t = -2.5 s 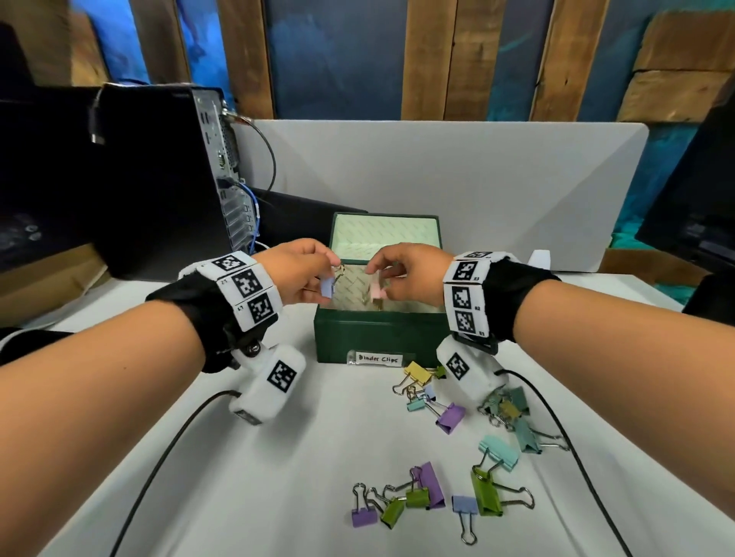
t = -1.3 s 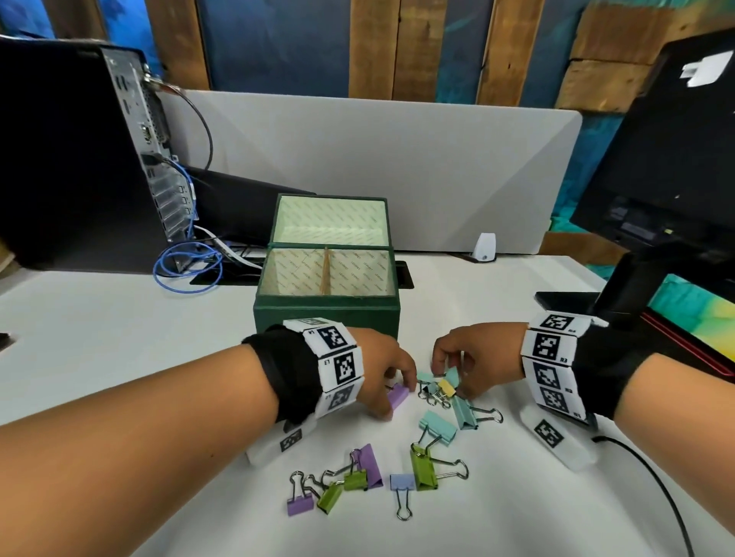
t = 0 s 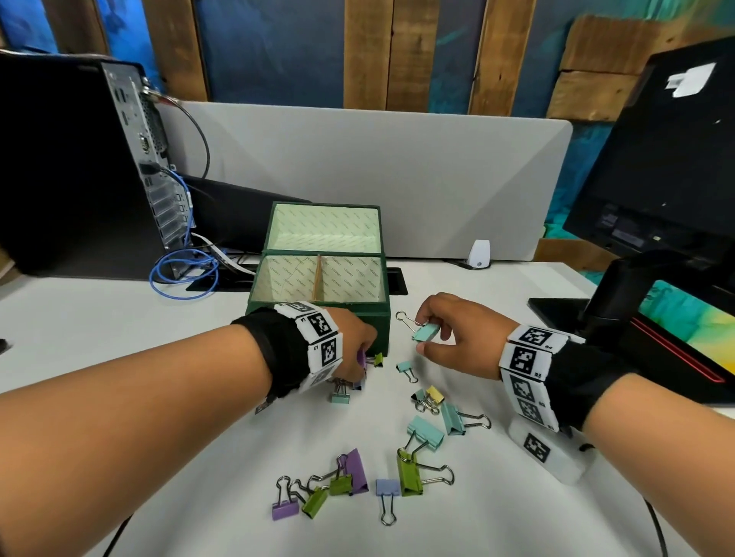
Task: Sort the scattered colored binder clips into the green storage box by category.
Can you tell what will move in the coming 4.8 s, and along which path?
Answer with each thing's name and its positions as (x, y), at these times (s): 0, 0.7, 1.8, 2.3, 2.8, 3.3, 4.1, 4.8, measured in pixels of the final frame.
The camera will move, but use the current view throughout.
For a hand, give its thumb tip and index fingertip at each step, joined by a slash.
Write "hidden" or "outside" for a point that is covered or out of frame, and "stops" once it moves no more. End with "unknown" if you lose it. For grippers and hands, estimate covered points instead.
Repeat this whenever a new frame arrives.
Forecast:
purple binder clip: (362, 359) (334, 372) hidden (282, 298) stops
teal binder clip: (426, 332) (375, 280) hidden hidden hidden hidden hidden hidden
teal binder clip: (452, 418) (452, 418) (450, 417) (445, 387) (307, 241) hidden hidden hidden
olive green binder clip: (315, 502) (315, 502) (315, 502) (315, 502) (315, 502) (315, 502) (315, 502) (300, 457)
olive green binder clip: (340, 486) (340, 486) (340, 486) (340, 486) (340, 486) (340, 486) (322, 435) hidden
left hand: (365, 368)/(361, 350) (335, 392)/(338, 363) (301, 271)/(293, 253) (292, 271)/(295, 259) (342, 473)/(374, 441) (345, 481)/(369, 452) (305, 481)/(349, 447) (307, 465)/(329, 453)
right hand: (412, 343)/(412, 323) (364, 294)/(362, 268) (450, 425)/(439, 407) (443, 410)/(437, 394) (293, 257)/(297, 235) (332, 271)/(308, 263) (419, 409)/(388, 396) (404, 384)/(393, 380)

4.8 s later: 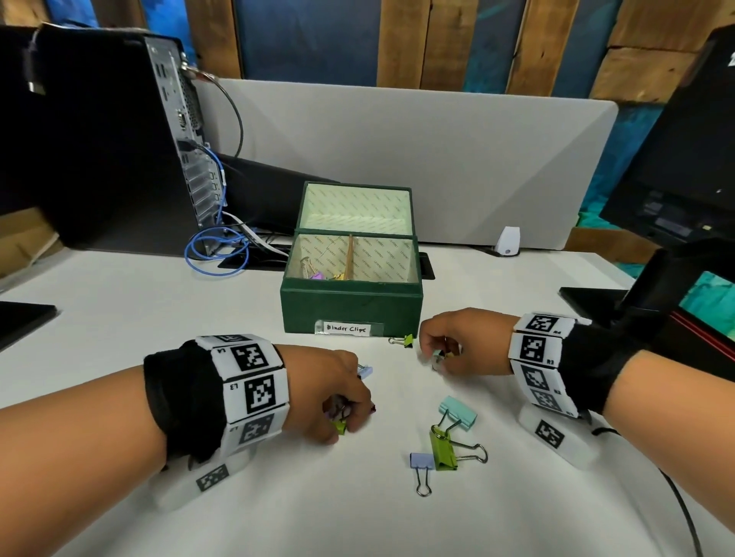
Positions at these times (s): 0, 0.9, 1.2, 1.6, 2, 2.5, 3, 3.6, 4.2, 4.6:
large purple binder clip: hidden (365, 408) (363, 406) (363, 406) (363, 406) (363, 406) (363, 406) (363, 406) (356, 394) (348, 393)
olive green binder clip: (340, 426) (322, 401) (315, 392) (304, 383) (297, 377) (368, 235) hidden hidden hidden hidden
olive green binder clip: hidden hidden (356, 394) (356, 394) (356, 394) (356, 394) (356, 394) (356, 394) (348, 377) (348, 370)
tiny green binder clip: (408, 341) (408, 341) (408, 341) (415, 345) (422, 350) (430, 354) (429, 354) hidden hidden hidden
left hand: (342, 436)/(363, 426) (323, 419)/(339, 411) (311, 409)/(326, 406) (303, 412)/(335, 393) (301, 400)/(319, 396) (395, 246)/(386, 240) (339, 350)/(369, 337) (360, 381)/(385, 369) (357, 399)/(362, 386) (358, 388)/(357, 382)
right hand: (436, 365)/(426, 360) (400, 258)/(381, 237) (416, 299)/(402, 294) (434, 368)/(390, 344) (434, 370)/(419, 357) (424, 369)/(409, 344) (421, 365)/(415, 355) (423, 362)/(429, 358) (402, 278)/(401, 274) (379, 250)/(365, 238)

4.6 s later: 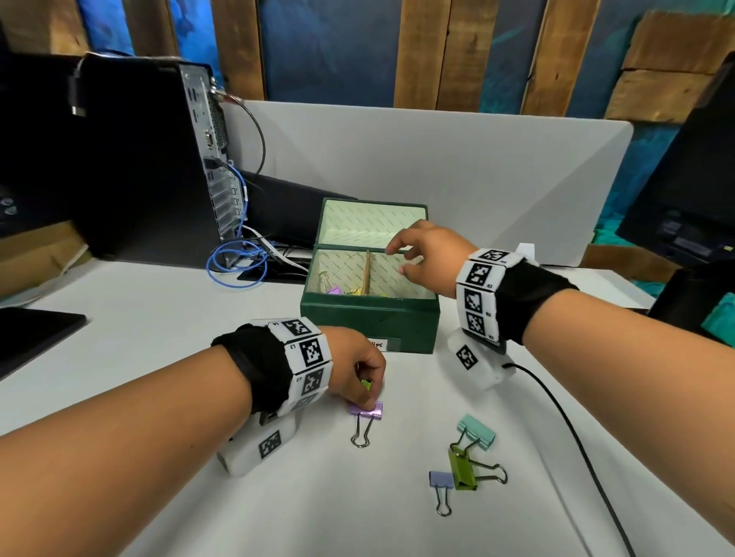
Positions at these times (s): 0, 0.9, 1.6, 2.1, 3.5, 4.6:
teal binder clip: (477, 432) (477, 432) (477, 432) (477, 432) (464, 383) hidden
large purple binder clip: (366, 410) (366, 410) (366, 410) (366, 410) (365, 415) (335, 234)
olive green binder clip: (366, 385) (416, 266) hidden hidden hidden hidden
tiny teal binder clip: (364, 385) (364, 385) (340, 385) (355, 372) hidden hidden
left hand: (376, 404)/(375, 397) (427, 277)/(422, 270) (345, 391)/(360, 375) (348, 373)/(358, 368) (376, 436)/(386, 407) (353, 246)/(347, 234)
right hand: (397, 266)/(384, 255) (440, 489)/(414, 474) (403, 261)/(410, 252) (431, 324)/(425, 322) (455, 401)/(454, 396) (447, 420)/(425, 402)

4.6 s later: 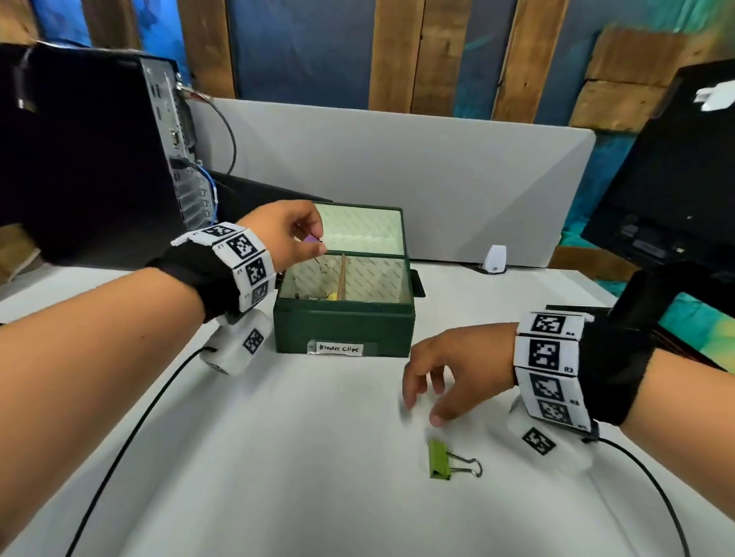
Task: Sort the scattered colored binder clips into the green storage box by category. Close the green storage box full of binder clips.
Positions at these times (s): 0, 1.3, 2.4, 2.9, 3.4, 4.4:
green storage box with hinged lid: (345, 309) (349, 336) (355, 348) (357, 350) (361, 338) (360, 285)
large green binder clip: (439, 459) (368, 319) (303, 321) (303, 321) hidden hidden
large purple binder clip: (311, 239) (306, 329) (306, 329) (306, 329) hidden hidden
left hand: (330, 251)/(323, 239) (287, 319)/(299, 277) (286, 335)/(296, 276) (228, 218)/(273, 254) (320, 287)/(300, 257) (329, 269)/(313, 238)
right hand: (425, 426)/(403, 408) (350, 339)/(340, 321) (424, 208)/(419, 247) (410, 259)/(431, 228) (403, 340)/(398, 280) (406, 298)/(394, 258)

